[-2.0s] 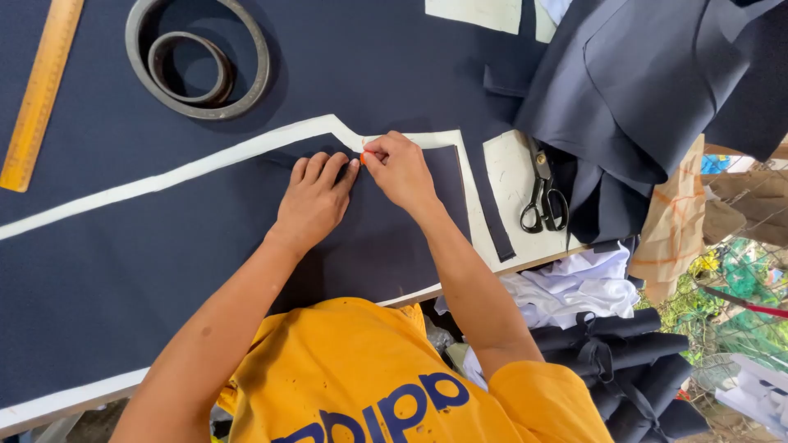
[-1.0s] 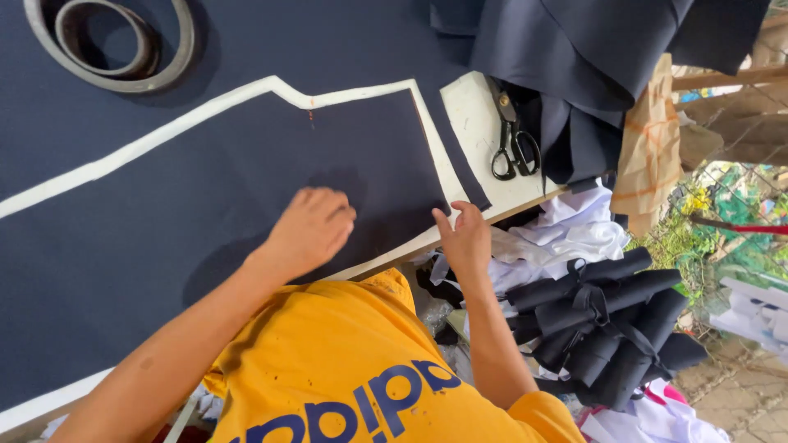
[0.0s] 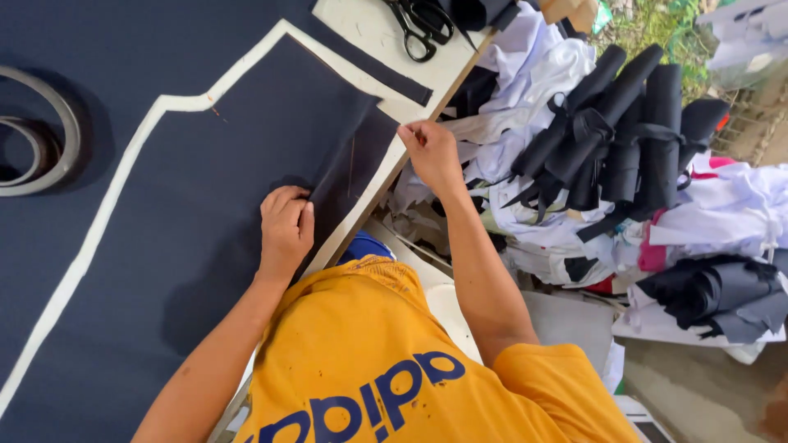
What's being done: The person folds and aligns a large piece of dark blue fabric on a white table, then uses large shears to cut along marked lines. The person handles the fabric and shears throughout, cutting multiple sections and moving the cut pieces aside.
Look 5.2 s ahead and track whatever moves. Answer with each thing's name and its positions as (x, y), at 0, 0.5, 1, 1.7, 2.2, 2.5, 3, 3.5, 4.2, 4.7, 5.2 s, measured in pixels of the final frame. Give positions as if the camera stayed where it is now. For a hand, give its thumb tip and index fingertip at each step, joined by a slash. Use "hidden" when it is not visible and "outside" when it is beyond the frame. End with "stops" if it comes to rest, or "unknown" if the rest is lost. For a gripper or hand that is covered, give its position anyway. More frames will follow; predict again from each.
cut dark blue trouser panel: (185, 246) (147, 285) (167, 337) (120, 376) (119, 335) (137, 312) (213, 199) (441, 59) (368, 16) (412, 58) (361, 54)
left hand: (310, 201)/(310, 208) (204, 287)/(188, 269) outside outside (242, 327)/(201, 310) (267, 324)/(218, 292) (235, 263)/(187, 231) (301, 123)/(281, 77) (332, 64)/(312, 69) (382, 88)/(373, 105) (348, 66)/(330, 63)
right hand: (402, 130)/(405, 134) (395, 141)/(408, 130) (371, 108)/(383, 113) (237, 246)/(238, 229) (212, 258)/(235, 268) (205, 280)/(236, 267) (280, 202)/(311, 201) (455, 97)/(434, 102) (436, 87)/(449, 108) (422, 134)/(397, 105) (448, 68)/(456, 76)

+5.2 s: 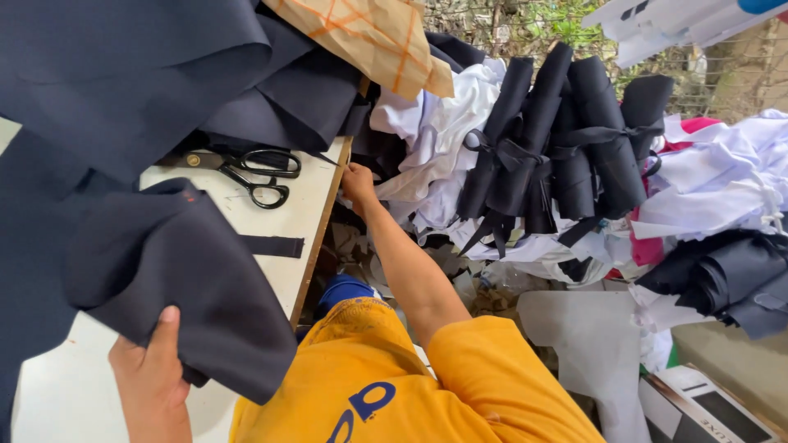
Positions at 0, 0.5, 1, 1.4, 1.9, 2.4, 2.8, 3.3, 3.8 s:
orange tailor's chalk: hidden hidden hidden hidden hidden hidden hidden (365, 193) (285, 213)
cut dark blue trouser panel: (185, 283) (112, 278) (194, 260) (262, 234) (397, 171) (396, 185) (404, 174) stops
wooden drawer: hidden hidden (385, 196) (387, 190) (398, 196) (380, 233) stops
left hand: (171, 307)/(163, 295) (89, 311)/(88, 303) (179, 292)/(167, 287) (250, 250)/(244, 261) (396, 201)/(348, 149) (209, 294)/(204, 276) (191, 327)/(195, 311) (167, 345)/(170, 328) (136, 438)/(133, 424)
right hand: (341, 167)/(348, 177) (340, 169)/(341, 185) (418, 202)/(414, 202) (421, 196)/(415, 200) (449, 188)/(445, 190) (423, 185)/(440, 176) (347, 196)/(358, 173) (362, 196)/(358, 190) (309, 192)/(306, 179)

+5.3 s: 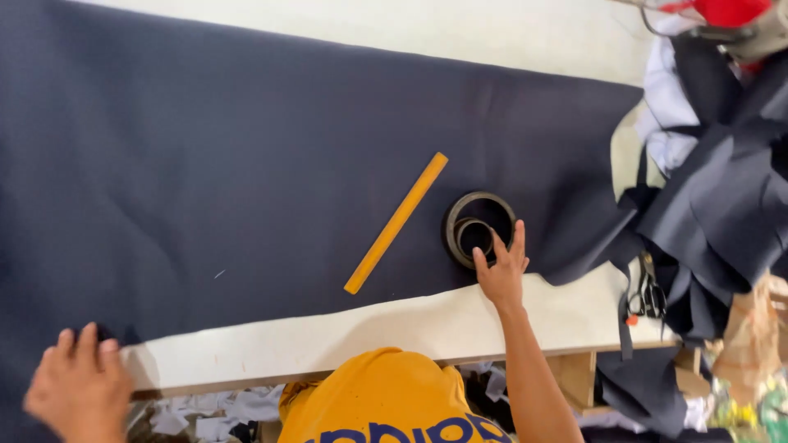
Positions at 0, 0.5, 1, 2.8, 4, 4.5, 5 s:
large dark blue fabric sheet: (271, 172) (339, 175) (481, 141) stops
large metal ring weight: (480, 230) (476, 230) (494, 243) stops
pile of dark fabric pieces: (720, 209) (720, 209) (720, 209) (720, 246) (688, 246) (732, 227) (730, 233)
right hand: (475, 251)/(490, 231) (469, 251)/(485, 232) (496, 257)/(514, 237) (711, 260)/(727, 254) outside (722, 110)/(746, 112) outside

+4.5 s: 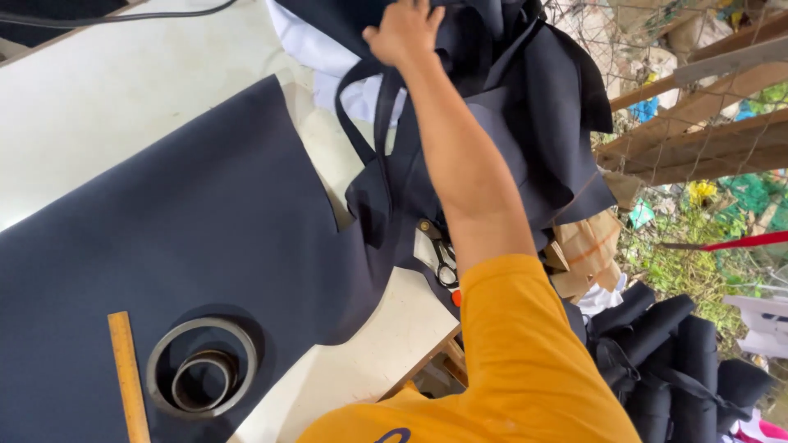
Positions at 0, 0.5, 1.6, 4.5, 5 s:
chalk-marked dark fabric pattern piece: hidden hidden (167, 378) outside outside
right hand: (364, 30)/(397, 8) (269, 179)/(289, 53) (297, 294)/(310, 302) (136, 357)/(165, 307) (61, 283)/(56, 278)

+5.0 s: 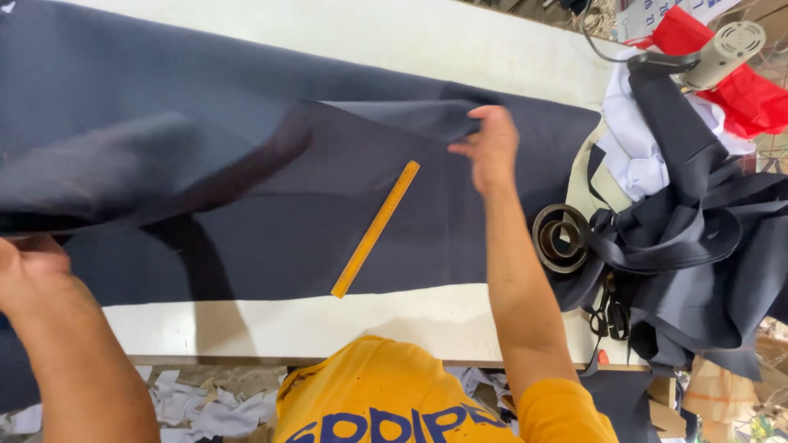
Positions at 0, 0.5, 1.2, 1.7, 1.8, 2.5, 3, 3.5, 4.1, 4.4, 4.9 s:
large metal ring weight: (561, 237) (561, 237) (561, 237) (561, 237) (561, 237) (561, 237) (595, 231) (604, 210) stops
chalk-marked dark fabric pattern piece: (246, 166) (283, 220) (316, 230) (307, 187) (308, 201) (263, 214) (285, 208) (279, 221) (253, 232) (291, 208) (270, 186)
left hand: outside/(1, 221) (112, 275)/(96, 268) (86, 180)/(99, 190) (22, 166)/(29, 173) (43, 176)/(49, 180) (338, 203)/(340, 188) (402, 223)/(399, 197) (406, 221)/(400, 196) (398, 227)/(393, 198) (396, 215)/(389, 187) (346, 181)/(339, 154)
right hand: (478, 124)/(475, 119) (513, 246)/(527, 226) (553, 225)/(584, 205) (552, 222)/(579, 209) (549, 225)/(573, 213) (513, 221)/(528, 202) (537, 216)/(548, 192) (554, 211)/(579, 182) (474, 206)/(485, 180) (536, 198)/(543, 187) (551, 199)/(546, 197)

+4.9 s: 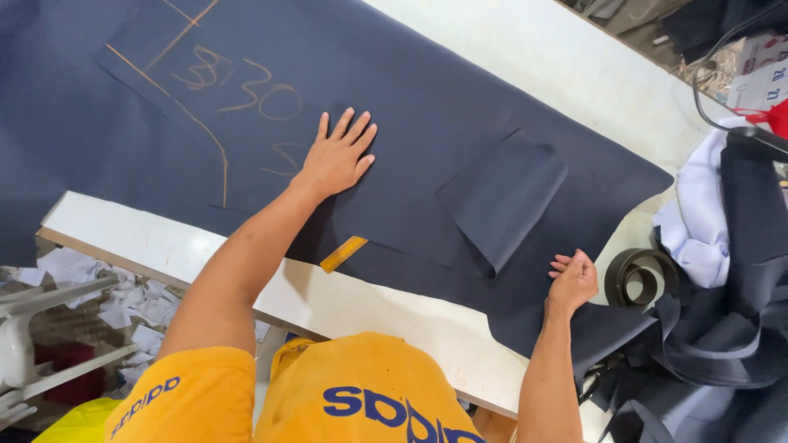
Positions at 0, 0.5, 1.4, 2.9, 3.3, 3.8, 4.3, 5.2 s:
yellow wooden ruler: (343, 253) (347, 243) (316, 260) (370, 151) (374, 156) (364, 150) (380, 153) (367, 151)
chalk-marked dark fabric pattern piece: (308, 135) (327, 149) (327, 149) (407, 211) (400, 210) (415, 210) (458, 215) (401, 199)
left hand: (375, 158)/(376, 128) (341, 250)/(335, 241) (235, 255)/(244, 224) (296, 168)/(301, 152) (295, 170)/(303, 155) (288, 168)/(294, 154) (310, 168)/(318, 153) (288, 165)/(293, 155)
right hand: (583, 251)/(578, 247) (482, 260)/(494, 248) (562, 360)/(570, 351) (581, 299)/(607, 298) (583, 314)/(592, 302) (578, 318)/(584, 323) (580, 330)/(570, 335) (569, 293)/(585, 288)

